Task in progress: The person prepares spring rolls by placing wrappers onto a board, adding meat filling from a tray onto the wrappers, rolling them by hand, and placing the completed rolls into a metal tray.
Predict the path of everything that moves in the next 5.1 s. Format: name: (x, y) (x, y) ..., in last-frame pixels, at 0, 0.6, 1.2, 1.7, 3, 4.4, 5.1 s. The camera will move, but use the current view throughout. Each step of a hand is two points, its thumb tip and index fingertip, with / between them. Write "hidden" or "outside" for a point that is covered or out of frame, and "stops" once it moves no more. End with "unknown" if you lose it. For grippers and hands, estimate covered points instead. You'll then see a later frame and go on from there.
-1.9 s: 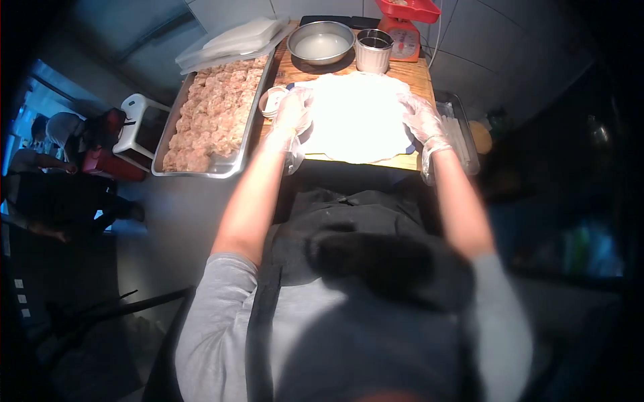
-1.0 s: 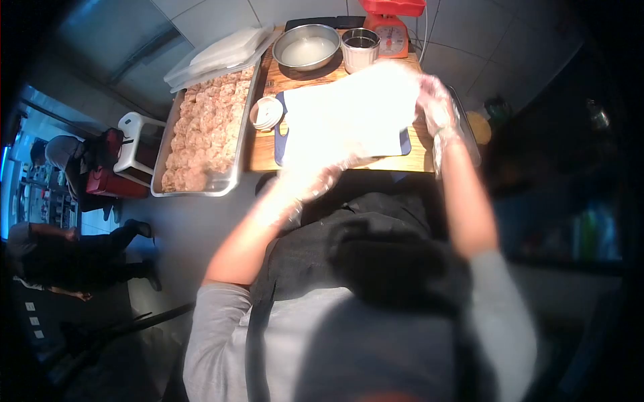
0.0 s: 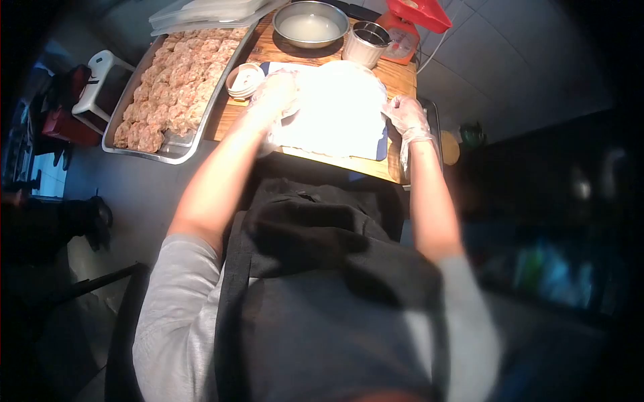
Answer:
portion of minced meat filling: (150, 140) (150, 140) (150, 140) (151, 139) (138, 83) (322, 104) (322, 104)
left hand: (299, 83)/(298, 82) (291, 82)/(291, 73) (160, 110)/(150, 96) (163, 142)/(151, 133) (144, 88)/(147, 77) (296, 89)/(284, 67) (302, 99)/(286, 69)
right hand: (381, 107)/(394, 113) (397, 93)/(401, 92) (392, 122)/(400, 113) (391, 124)/(400, 116) (393, 122)/(401, 113) (362, 82)/(403, 55) (348, 47)/(388, 22)

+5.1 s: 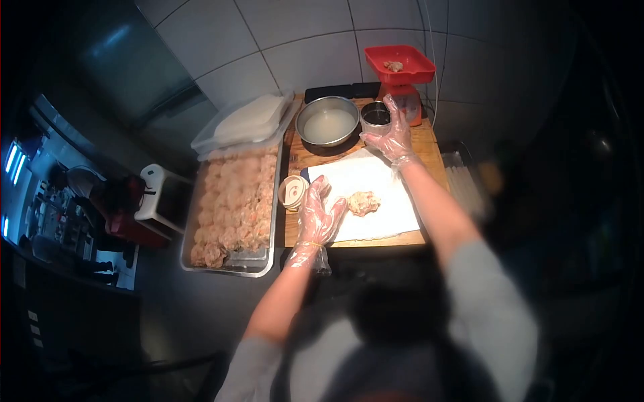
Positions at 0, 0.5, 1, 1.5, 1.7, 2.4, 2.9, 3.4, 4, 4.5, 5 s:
ribbed steel-rimmed drinking cup: (376, 123) (379, 124) (382, 166) (396, 262) (388, 286) (411, 322) (406, 325) (391, 313) (397, 119) (380, 122) (380, 124)
left hand: (343, 203)/(322, 179) (345, 203)/(324, 179) (346, 205)/(349, 197) (342, 251)/(345, 239) (348, 254)/(351, 236) (333, 263)/(336, 255) (328, 263)/(329, 256) (326, 254)/(329, 250) (334, 202)/(331, 196) (332, 202)/(329, 195) (341, 221)/(331, 185)
right hand: (365, 137)/(385, 99) (367, 135)/(391, 97) (365, 197)/(390, 115) (400, 297)/(408, 182) (394, 279)/(381, 172) (409, 257)/(391, 233) (395, 234)/(385, 252) (431, 305)/(399, 205) (381, 137)/(402, 87) (367, 131)/(386, 97) (365, 194)/(365, 164)

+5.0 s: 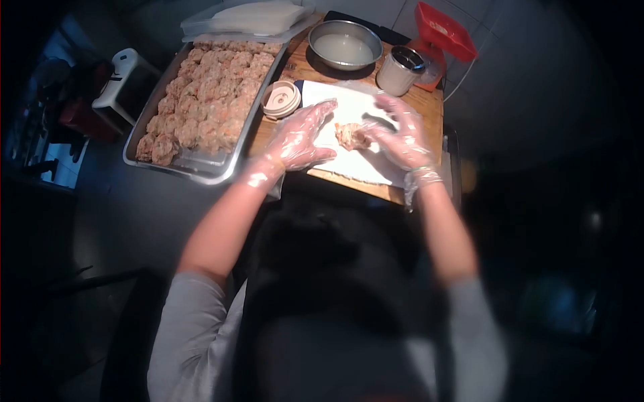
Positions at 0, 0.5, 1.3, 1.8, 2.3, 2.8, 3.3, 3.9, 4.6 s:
portion of minced meat filling: (351, 136) (369, 143) (374, 145) (383, 147) (391, 149) (403, 153) (386, 148) (358, 135) (340, 137)
left hand: (328, 147)/(331, 104) (353, 155)/(355, 119) (369, 157)/(367, 129) (385, 166)/(388, 142) (388, 160)/(390, 144) (412, 165)/(407, 151) (370, 158)/(373, 142) (360, 147)/(358, 129) (338, 143)/(333, 133)
right hand: (368, 129)/(379, 99) (384, 150)/(385, 126) (392, 155)/(393, 143) (392, 157)/(394, 147) (403, 159)/(407, 146) (409, 159)/(412, 153) (402, 162)/(405, 150) (363, 141)/(363, 130) (350, 143)/(356, 134)

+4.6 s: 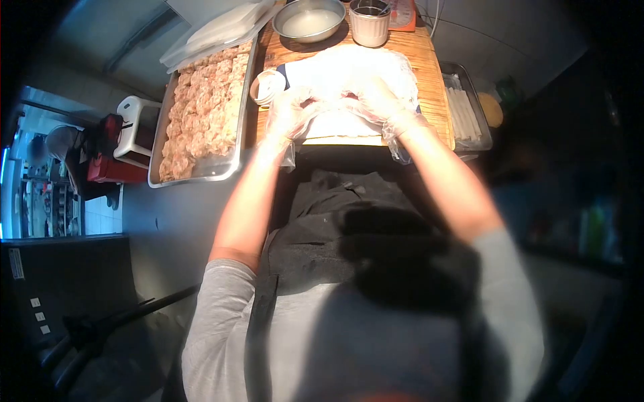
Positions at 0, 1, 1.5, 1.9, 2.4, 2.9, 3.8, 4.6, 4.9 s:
thin white spring roll wrapper: (350, 82) (350, 82) (350, 82) (350, 82) (350, 82) (350, 82) (350, 82) (350, 82) (361, 91)
portion of minced meat filling: (331, 102) (338, 99) (355, 94) (354, 95) (361, 96) (342, 103) (356, 108) stops
left hand: (329, 107)/(322, 100) (327, 106)/(320, 91) (349, 97)/(337, 80) (358, 96)/(353, 80) (355, 79)/(355, 71) (398, 95)/(396, 74) (333, 109)/(330, 80) (332, 136)/(334, 106) (341, 106)/(335, 92)
right hand: (340, 103)/(344, 93) (361, 95)/(360, 92) (377, 103)/(374, 90) (371, 100)/(372, 88) (384, 105)/(381, 87) (402, 105)/(400, 91) (403, 210)/(398, 189) (437, 131)/(422, 96) (377, 125)/(374, 97)

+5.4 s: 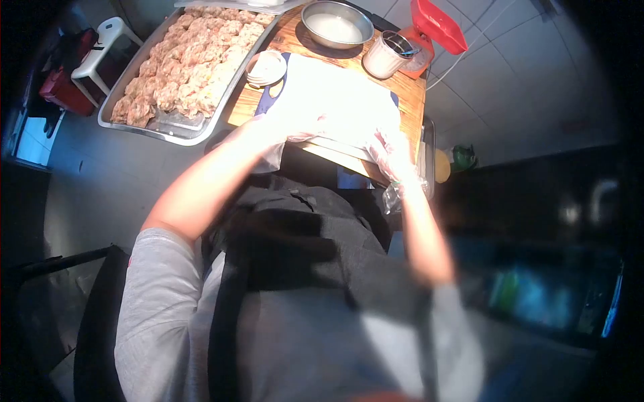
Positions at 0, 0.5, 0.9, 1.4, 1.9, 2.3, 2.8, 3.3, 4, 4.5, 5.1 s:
thin white spring roll wrapper: (340, 109) (338, 106) (327, 107) (326, 107) (340, 121) (337, 120) (339, 118) (348, 125) (350, 128) (341, 122) (339, 121)
left hand: (328, 128)/(323, 117) (344, 82)/(339, 81) (334, 86)/(336, 82) (335, 80)/(337, 80) (346, 92)/(361, 94) (351, 93)/(360, 89) (358, 93)/(359, 90) (355, 137)/(353, 125) (323, 137)/(329, 123) (301, 117)/(298, 108) (327, 128)/(330, 120)
right hand: (368, 133)/(372, 126) (345, 121)/(351, 111) (326, 124)/(333, 120) (309, 119)/(316, 104) (364, 148)/(368, 132) (349, 139)/(351, 123) (371, 148)/(369, 122) (374, 147)/(374, 125) (370, 148)/(370, 132) (374, 134)/(376, 124) (355, 135)/(355, 126)

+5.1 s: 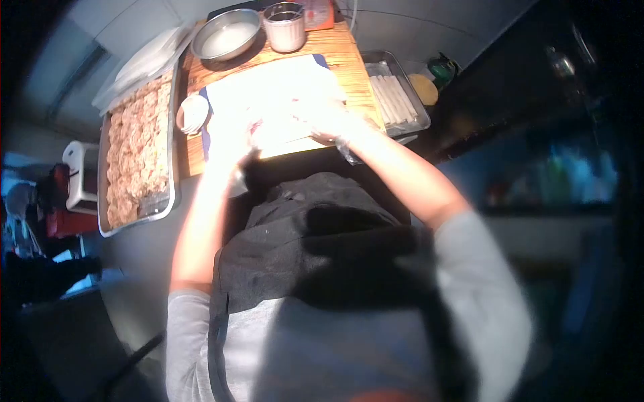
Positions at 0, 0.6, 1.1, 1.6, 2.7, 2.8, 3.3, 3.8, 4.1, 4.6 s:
thin white spring roll wrapper: (275, 115) (264, 114) (262, 97) (261, 117) (261, 116) (260, 115) (267, 113) (260, 115) (256, 116) (262, 114)
left hand: (269, 127)/(269, 119) (255, 110)/(256, 97) (253, 93)/(249, 77) (276, 132)/(267, 103) (287, 139)/(270, 107) (286, 138)/(269, 106) (288, 141)/(272, 111) unknown
right hand: (296, 117)/(293, 109) (279, 92)/(274, 91) (285, 78)/(287, 77) (277, 89)/(275, 89) (270, 65)/(275, 77) (273, 67)/(280, 77) (281, 74)/(284, 80) (264, 63)/(262, 70) (229, 91)/(233, 98) (234, 73)/(234, 79)

